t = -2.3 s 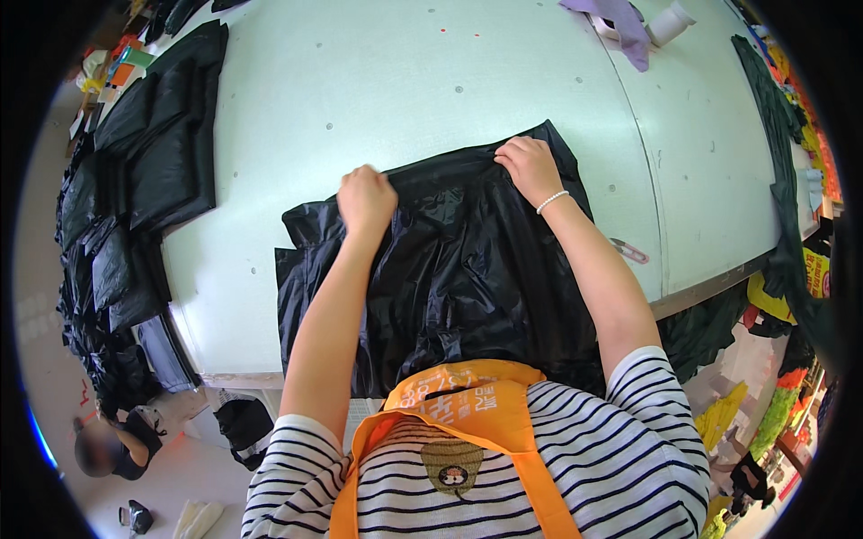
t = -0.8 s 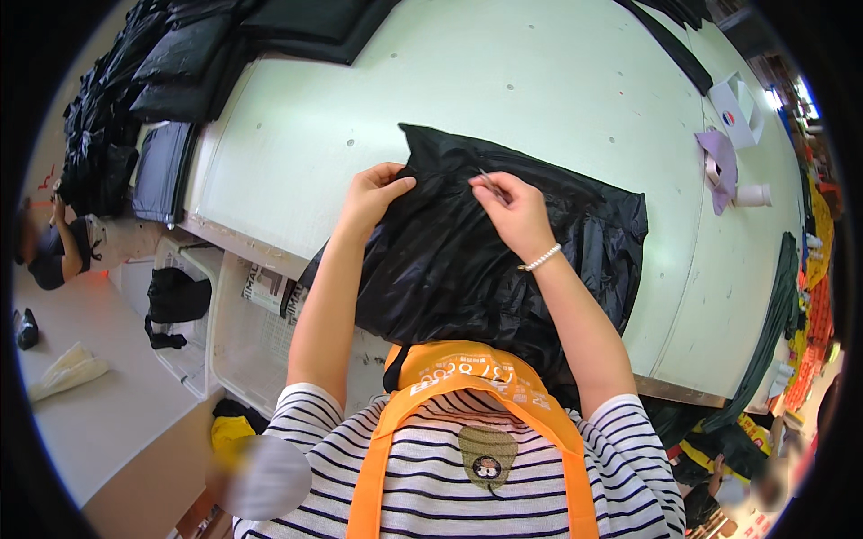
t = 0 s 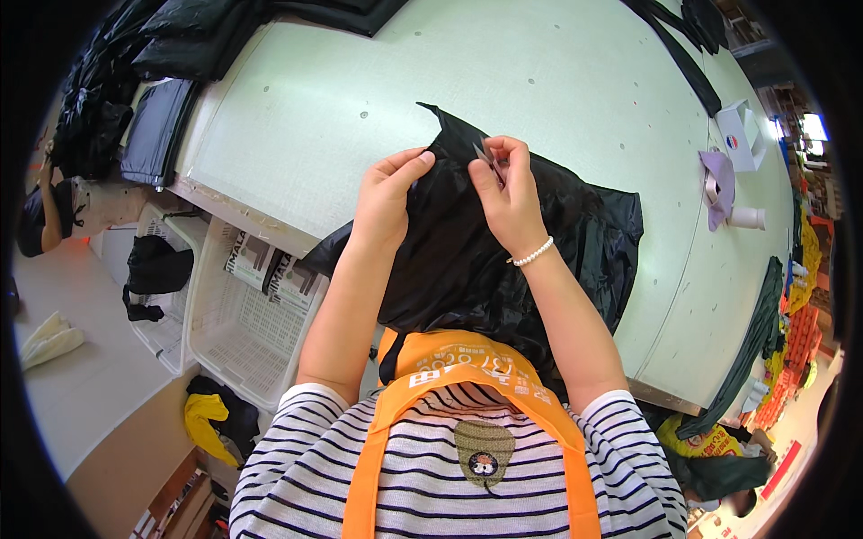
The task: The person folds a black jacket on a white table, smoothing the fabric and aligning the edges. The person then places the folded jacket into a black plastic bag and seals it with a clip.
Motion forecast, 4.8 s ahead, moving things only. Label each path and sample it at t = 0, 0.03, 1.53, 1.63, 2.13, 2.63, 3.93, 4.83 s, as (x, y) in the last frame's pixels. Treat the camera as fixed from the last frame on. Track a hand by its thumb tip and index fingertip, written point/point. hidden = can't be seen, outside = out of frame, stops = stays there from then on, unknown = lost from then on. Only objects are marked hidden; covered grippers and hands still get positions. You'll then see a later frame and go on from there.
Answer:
black jacket: (472, 263) (472, 263) (472, 263) (471, 263) (501, 249) (530, 266) (554, 280) (413, 355)
small thread snips: (491, 162) (490, 164) (482, 155) (476, 158) (630, 222) (688, 258) (702, 266) (493, 348)
left hand: (426, 158)/(433, 151) (426, 158)/(432, 151) (440, 165)/(444, 156) (439, 165)/(443, 156) (391, 138)/(379, 110) (642, 236)/(643, 173) (665, 239)/(662, 229) (408, 469)/(418, 447)
right hand: (472, 162)/(485, 151) (470, 165)/(484, 154) (467, 162)/(478, 151) (463, 165)/(474, 154) (629, 200)/(630, 201) (653, 245)/(651, 238) (671, 249)/(664, 249) (475, 335)/(473, 287)

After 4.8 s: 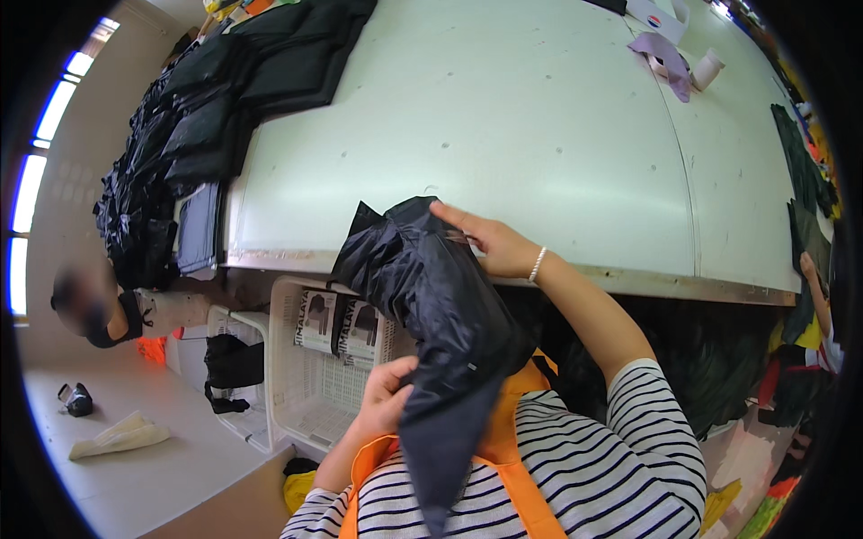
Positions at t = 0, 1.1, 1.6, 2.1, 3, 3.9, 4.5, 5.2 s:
black jacket: (445, 323) (336, 456) (495, 125) (472, 157) (463, 164) (401, 138) (372, 138) (347, 120)
small thread snips: (461, 237) hidden (569, 6) (542, 83) (482, 234) hidden hidden (341, 176)

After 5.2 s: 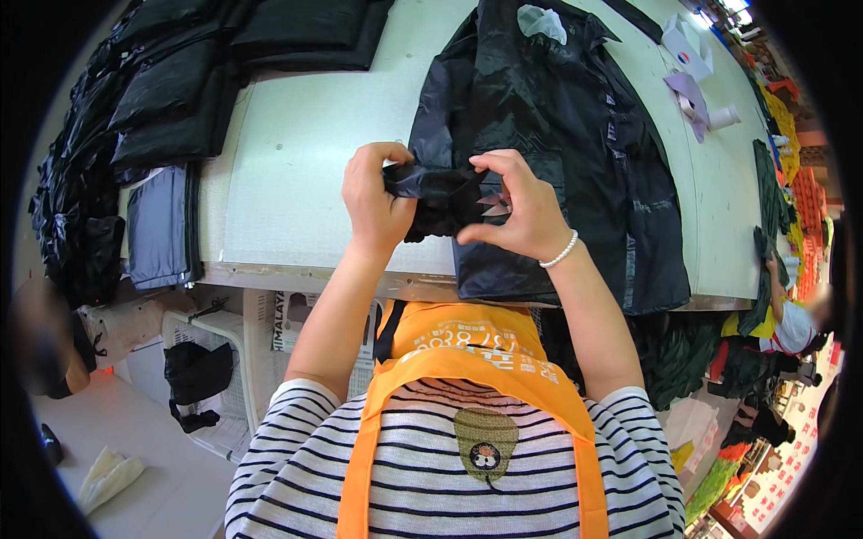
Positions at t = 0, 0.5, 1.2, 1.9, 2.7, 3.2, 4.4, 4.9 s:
black jacket: (560, 148) (582, 156) (582, 182) (587, 188) (564, 183) (605, 196) (608, 202) (681, 235)
small thread snips: (495, 205) (527, 229) (572, 265) (531, 254) (604, 257) (667, 307) (669, 258) (690, 308)
left hand: (406, 169)/(400, 166) (468, 169)/(436, 156) (426, 204)/(424, 169) (470, 237)/(473, 239) (356, 282)/(363, 241) (569, 281)/(577, 237) (583, 264)/(582, 264) (666, 266)/(667, 271)
right hand: (461, 240)/(480, 167) (489, 141)/(487, 135) (551, 239)/(566, 233) (525, 268)/(535, 249) (594, 260)/(607, 248) (685, 292)/(671, 294) (671, 264)/(670, 247) (685, 304)/(691, 291)

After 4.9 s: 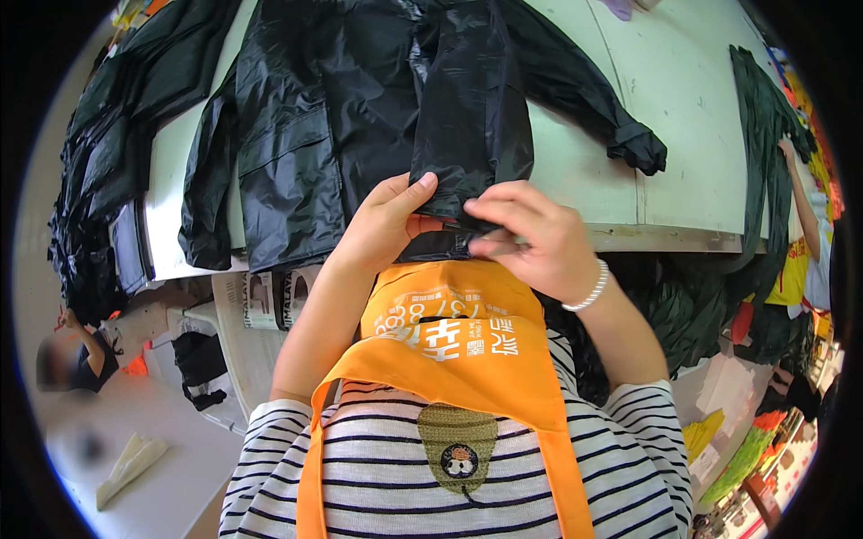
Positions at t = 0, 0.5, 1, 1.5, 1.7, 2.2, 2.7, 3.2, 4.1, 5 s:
black jacket: (384, 121) (406, 97) (410, 97) (420, 104) (424, 106) (419, 97) (384, 123) (377, 132) (397, 127) (395, 110)
small thread snips: (502, 240) (559, 200) (586, 215) (580, 197) (586, 190) (610, 194) (517, 240) (518, 241) (653, 166) (641, 172)
left hand: (422, 176)/(446, 185) (481, 181)/(484, 186) (520, 162)/(521, 160) (561, 155)/(556, 149) (576, 162)/(572, 155) (505, 156)/(509, 154) (314, 311)/(314, 322) (369, 197)/(336, 188) (375, 238)/(367, 247) (480, 131)/(460, 93)
right hand: (489, 234)/(487, 208) (516, 195)/(517, 192) (541, 212)/(539, 204) (574, 205)/(590, 197) (579, 197)/(596, 194) (572, 202)/(599, 174) (500, 244)/(504, 218) (514, 237)/(518, 230) (633, 162)/(658, 156) (622, 151)/(607, 164)

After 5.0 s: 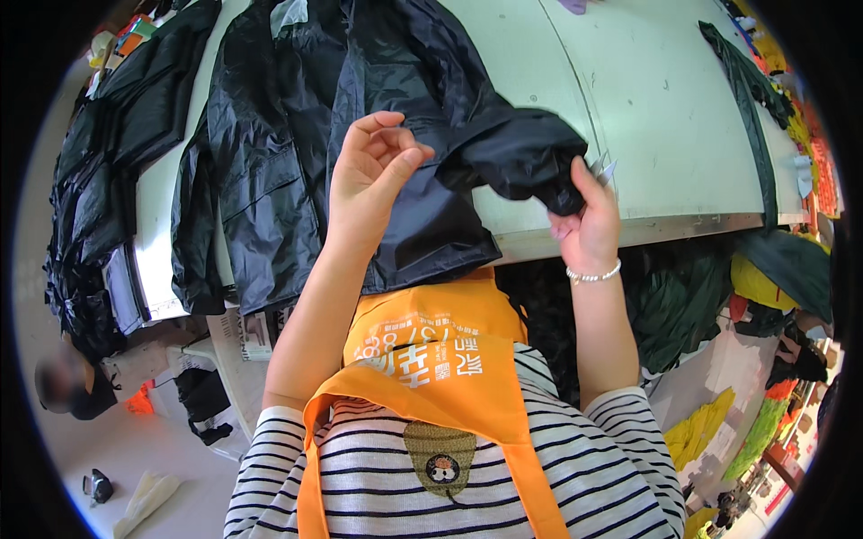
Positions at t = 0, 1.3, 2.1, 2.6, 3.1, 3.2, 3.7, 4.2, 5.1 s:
black jacket: (344, 148) (326, 147) (338, 151) (337, 152) (341, 155) stops
small thread snips: (601, 172) (528, 160) (515, 190) (537, 177) (543, 176) (535, 201) (524, 199) (541, 200) (531, 191)
left hand: (427, 157)/(406, 122) (429, 164)/(450, 178) (479, 199)/(475, 197) (475, 206)/(469, 205) (474, 200)/(468, 197) (474, 198)/(469, 196) (486, 205)/(481, 204) (481, 204)/(484, 192) (472, 188)/(478, 199)
right hand: (579, 153)/(565, 170) (486, 170)/(485, 155) (488, 188)/(497, 182) (501, 177)/(506, 175) (525, 188)/(541, 180) (521, 206)/(536, 195) (504, 203)/(516, 196) (502, 213)/(504, 182) (494, 182)/(514, 162)

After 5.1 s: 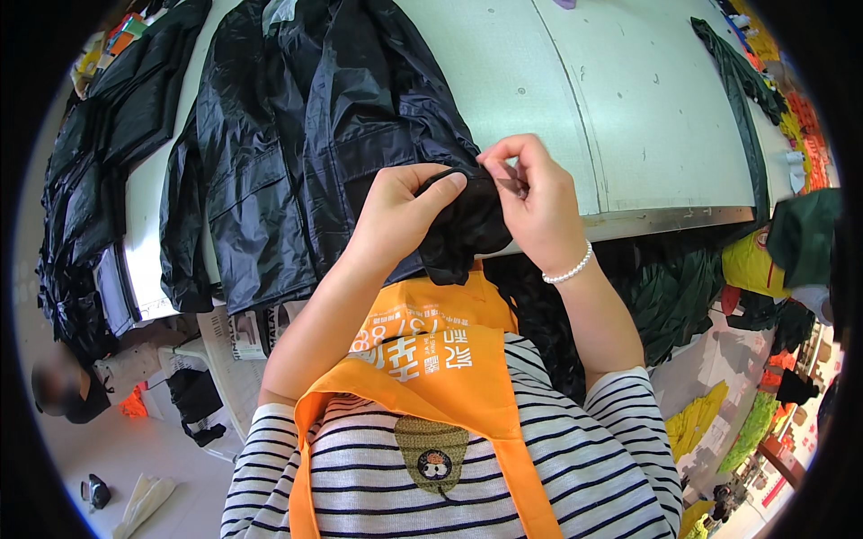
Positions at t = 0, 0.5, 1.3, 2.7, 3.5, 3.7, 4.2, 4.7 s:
black jacket: (328, 151) (328, 150) (321, 144) (324, 152) (336, 143) (331, 137) (348, 124) (355, 122)
small thread snips: (518, 182) (520, 185) (531, 203) (620, 265) (550, 222) (562, 207) (525, 232) (523, 235)
left hand: (458, 179)/(464, 190) (465, 180)/(469, 183) (422, 134)/(438, 137) (440, 218)/(406, 229) (481, 236)/(477, 238) (487, 239)/(487, 240) (490, 237)/(488, 233) (488, 243)/(491, 242)
right hand: (480, 173)/(500, 153) (500, 194)/(513, 180) (502, 252)/(482, 167) (591, 230)/(613, 228) (549, 235)/(557, 226) (562, 216)/(572, 203) (520, 243)/(524, 229) (526, 244)/(527, 239)

